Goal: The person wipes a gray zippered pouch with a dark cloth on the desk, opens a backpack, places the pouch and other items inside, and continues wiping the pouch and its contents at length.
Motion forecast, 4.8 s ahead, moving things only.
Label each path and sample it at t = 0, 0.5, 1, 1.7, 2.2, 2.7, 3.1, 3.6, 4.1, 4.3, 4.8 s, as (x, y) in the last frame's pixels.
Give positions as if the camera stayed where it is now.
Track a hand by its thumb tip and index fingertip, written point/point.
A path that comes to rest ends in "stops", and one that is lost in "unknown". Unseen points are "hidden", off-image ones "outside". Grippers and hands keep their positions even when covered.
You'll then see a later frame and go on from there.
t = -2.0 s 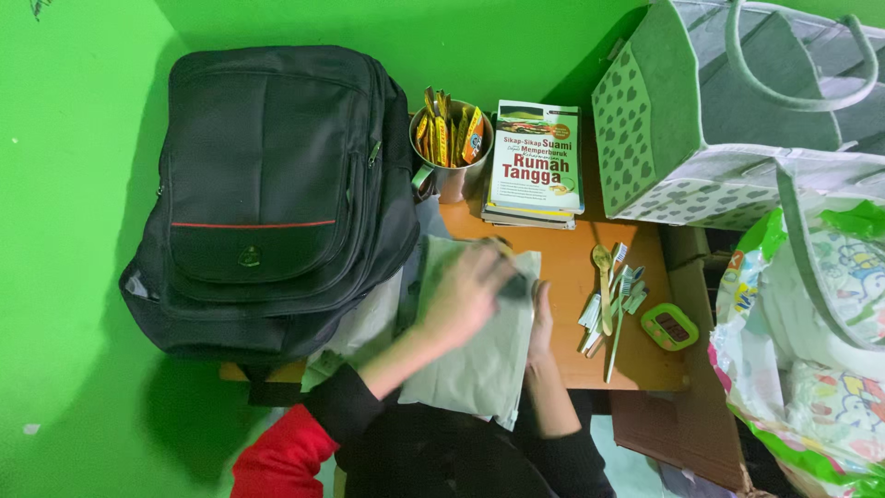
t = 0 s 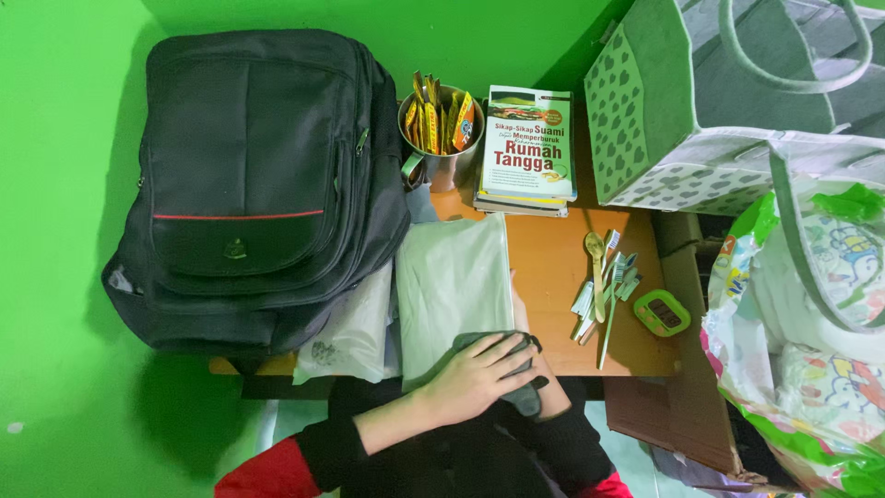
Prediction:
gray-green Azhari Scarves pouch: (455, 302) (455, 300) (459, 299) (461, 302) (462, 303) (465, 300) (468, 300) (466, 300) (466, 299) (469, 299) (479, 291)
dark wiping cloth: (501, 369) (464, 320) (465, 286) (442, 410) (437, 278) (441, 341) (476, 270) (476, 301) (489, 300) (490, 376) (444, 286)
left hand: (505, 381)/(536, 363) (446, 341)/(472, 304) (440, 292)/(470, 257) (424, 402)/(463, 385) (451, 303)/(452, 254) (449, 362)/(453, 311) (517, 288)/(496, 238) (465, 325)/(496, 296) (493, 322)/(520, 298) (479, 385)/(514, 370) (446, 317)/(464, 283)
right hand: (503, 278)/(467, 266) (502, 282)/(480, 281) (505, 281)/(482, 273) (506, 282)/(484, 280) (508, 280)/(487, 277) (510, 286)/(486, 276) (521, 279)/(505, 264) (522, 274)/(491, 264) (524, 277)/(502, 259) (526, 279)/(497, 266) (541, 285)/(511, 266)

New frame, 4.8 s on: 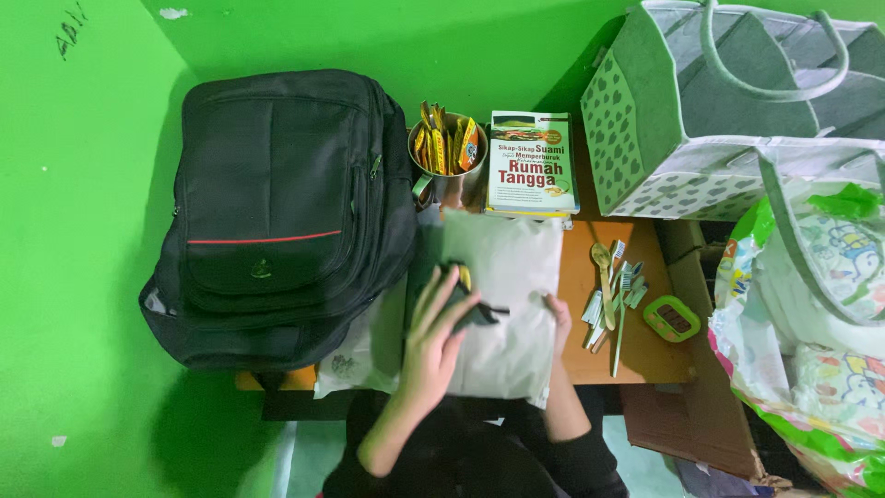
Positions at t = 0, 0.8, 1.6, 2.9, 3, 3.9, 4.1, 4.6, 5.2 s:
gray-green Azhari Scarves pouch: (491, 307) (463, 322) (463, 315) (485, 285) (490, 281) (487, 278) (483, 284) (471, 293) (459, 299)
dark wiping cloth: (456, 300) (473, 261) (497, 271) (339, 317) (421, 338) (489, 354) (485, 323) (488, 269) (491, 267)
left hand: (460, 330)/(476, 296) (488, 296)/(498, 256) (519, 298)/(529, 263) (379, 338)/(343, 300) (438, 356)/(416, 309) (511, 377)/(535, 347) (502, 343)/(533, 320) (513, 304)/(527, 261) (511, 299)/(531, 256)
right hand: (552, 298)/(521, 281) (522, 319)/(492, 301) (547, 322)/(496, 292) (537, 296)/(502, 272) (540, 295)/(503, 270) (540, 294)/(514, 276) (534, 295)/(509, 282) (541, 293)/(506, 274) (519, 295)/(495, 271)

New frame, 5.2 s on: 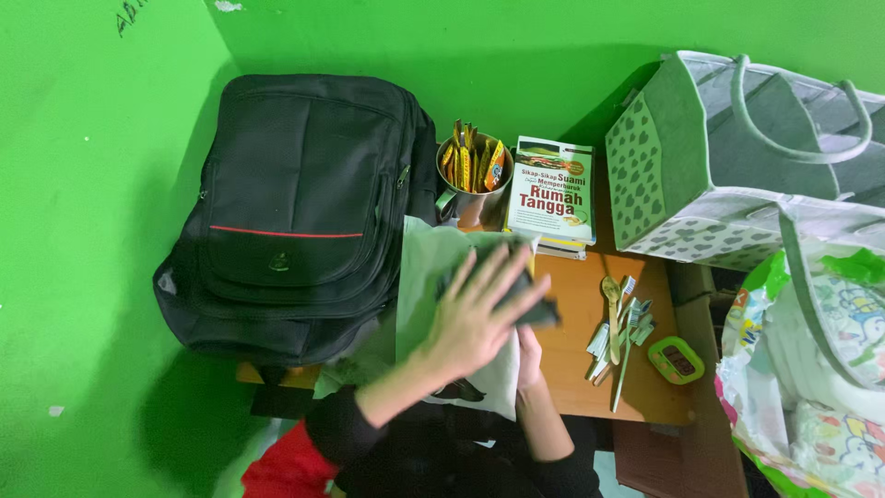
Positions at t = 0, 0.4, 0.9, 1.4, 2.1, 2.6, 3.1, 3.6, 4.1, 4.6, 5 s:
gray-green Azhari Scarves pouch: (462, 315) (460, 319) (470, 299) (461, 307) (471, 306) (475, 305) (470, 305) (447, 322) (476, 303) (500, 294) (494, 309)
dark wiping cloth: (501, 288) (510, 263) (508, 388) (501, 310) (477, 328) (473, 321) (471, 295) (469, 287) (489, 374) (458, 349) (447, 335)
left hand: (516, 322)/(542, 282) (528, 299)/(551, 265) (519, 410)/(543, 396) (525, 358)/(539, 301) (467, 323)/(459, 279) (468, 319)/(459, 288) (509, 347)/(486, 282) (507, 343)/(495, 283) (513, 419)/(535, 381) (497, 381)/(492, 335) (486, 366)/(475, 316)
right hand: (522, 318)/(501, 292) (532, 306)/(485, 285) (550, 301)/(501, 286) (552, 304)/(512, 285) (547, 291)/(490, 274) (549, 298)/(491, 278) (548, 295)/(494, 271) (527, 312)/(480, 288) (554, 309)/(512, 292) (570, 309)/(531, 288) (561, 320)/(513, 299)

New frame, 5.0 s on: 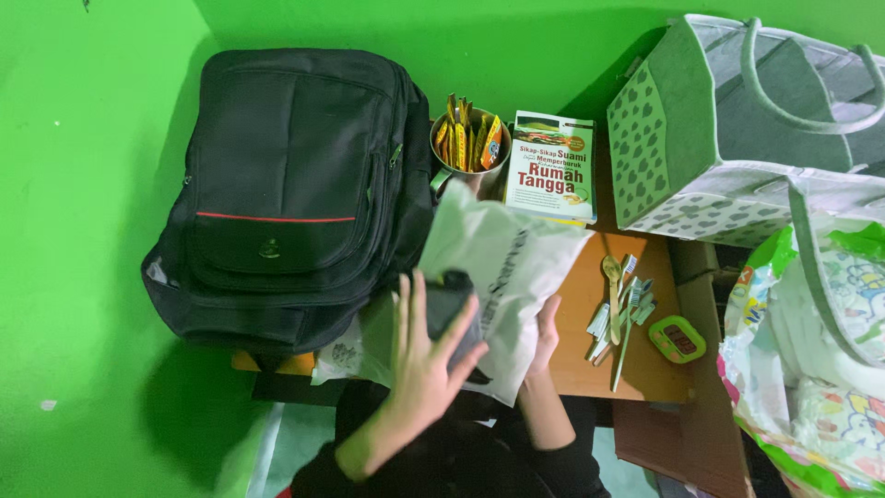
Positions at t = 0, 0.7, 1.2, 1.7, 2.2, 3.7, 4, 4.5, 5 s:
gray-green Azhari Scarves pouch: (494, 290) (470, 305) (507, 270) (523, 307) (516, 311) (502, 316) stops
dark wiping cloth: (445, 318) (469, 248) (522, 346) (447, 304) (492, 289) (527, 259) (524, 294) (495, 313) (490, 261)
left hand: (485, 348)/(473, 299) (504, 279)/(508, 235) (525, 389)/(551, 367) (448, 315)/(447, 284) (496, 319)/(521, 294) (538, 294)/(564, 274) (516, 331)/(547, 313) (480, 351)/(519, 329) (489, 302)/(522, 279)
right hand: (561, 300)/(512, 280) (541, 296)/(503, 275) (581, 287)/(545, 265) (574, 286)/(554, 280) (551, 302)/(571, 284) (545, 304)/(566, 290) (568, 320)/(568, 289) (565, 318)/(565, 291) (565, 313)/(565, 287)

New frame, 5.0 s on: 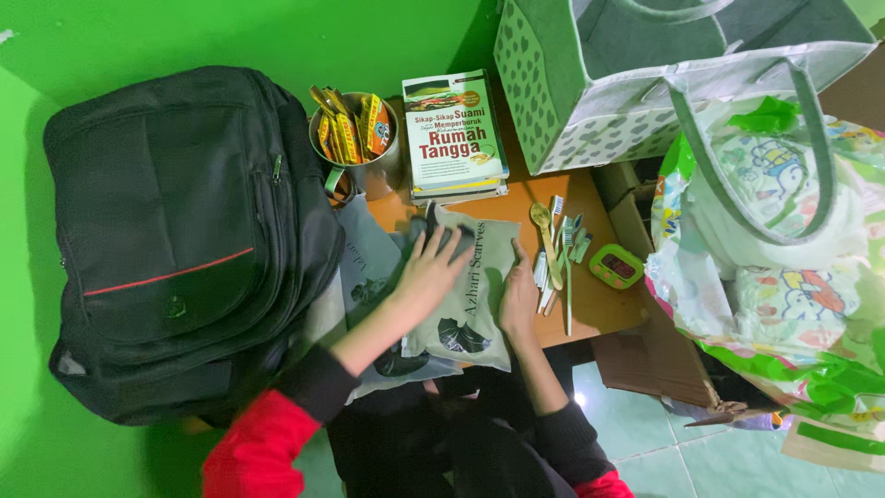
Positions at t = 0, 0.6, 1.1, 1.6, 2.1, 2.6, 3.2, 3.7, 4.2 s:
gray-green Azhari Scarves pouch: (462, 288) (462, 290) (464, 288) (466, 283) (472, 284) (502, 250) (456, 282) stops
dark wiping cloth: (437, 238) (460, 305) (491, 253) (455, 368) (352, 345) (343, 337) (460, 289) (463, 247) (481, 237)
left hand: (449, 278)/(473, 245) (459, 348)/(486, 319) (491, 290)/(519, 270) (433, 398)/(464, 386) (317, 356)/(328, 324) (303, 343)/(316, 310) (462, 327)/(468, 282) (474, 275)/(486, 240) (485, 271)/(503, 237)
right hand: (520, 267)/(517, 241) (537, 267)/(517, 243) (555, 273)/(531, 238) (462, 274)/(497, 241) (415, 304)/(440, 253) (535, 267)/(520, 214) (495, 279)/(509, 255) (484, 282)/(509, 257) (482, 284)/(505, 261)

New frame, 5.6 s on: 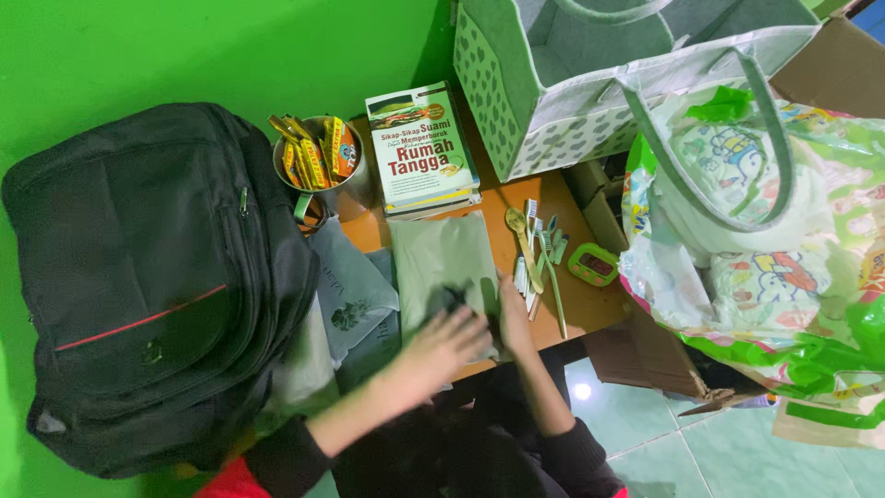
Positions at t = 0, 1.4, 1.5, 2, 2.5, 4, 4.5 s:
gray-green Azhari Scarves pouch: (448, 290) (451, 290) (452, 289) (469, 279) (511, 218) (263, 426) (257, 309)
dark wiping cloth: (448, 315) (431, 351) (433, 351) (439, 351) (440, 301) (411, 335) (411, 335)
black backpack with red stripe: (162, 286) (162, 286) (162, 286) (162, 286) (162, 286) (142, 282) (127, 278)
left hand: (454, 357)/(485, 329) (460, 383)/(461, 338) (459, 385)/(462, 340) (462, 383)/(469, 337) (482, 317)/(470, 284) (252, 475)/(257, 444) (221, 329)/(236, 310)
right hand: (505, 274)/(490, 265) (484, 285)/(495, 265) (480, 287)/(494, 263) (490, 293)/(512, 250) (537, 276)/(565, 230) (195, 176)/(190, 160) (162, 123)/(158, 114)

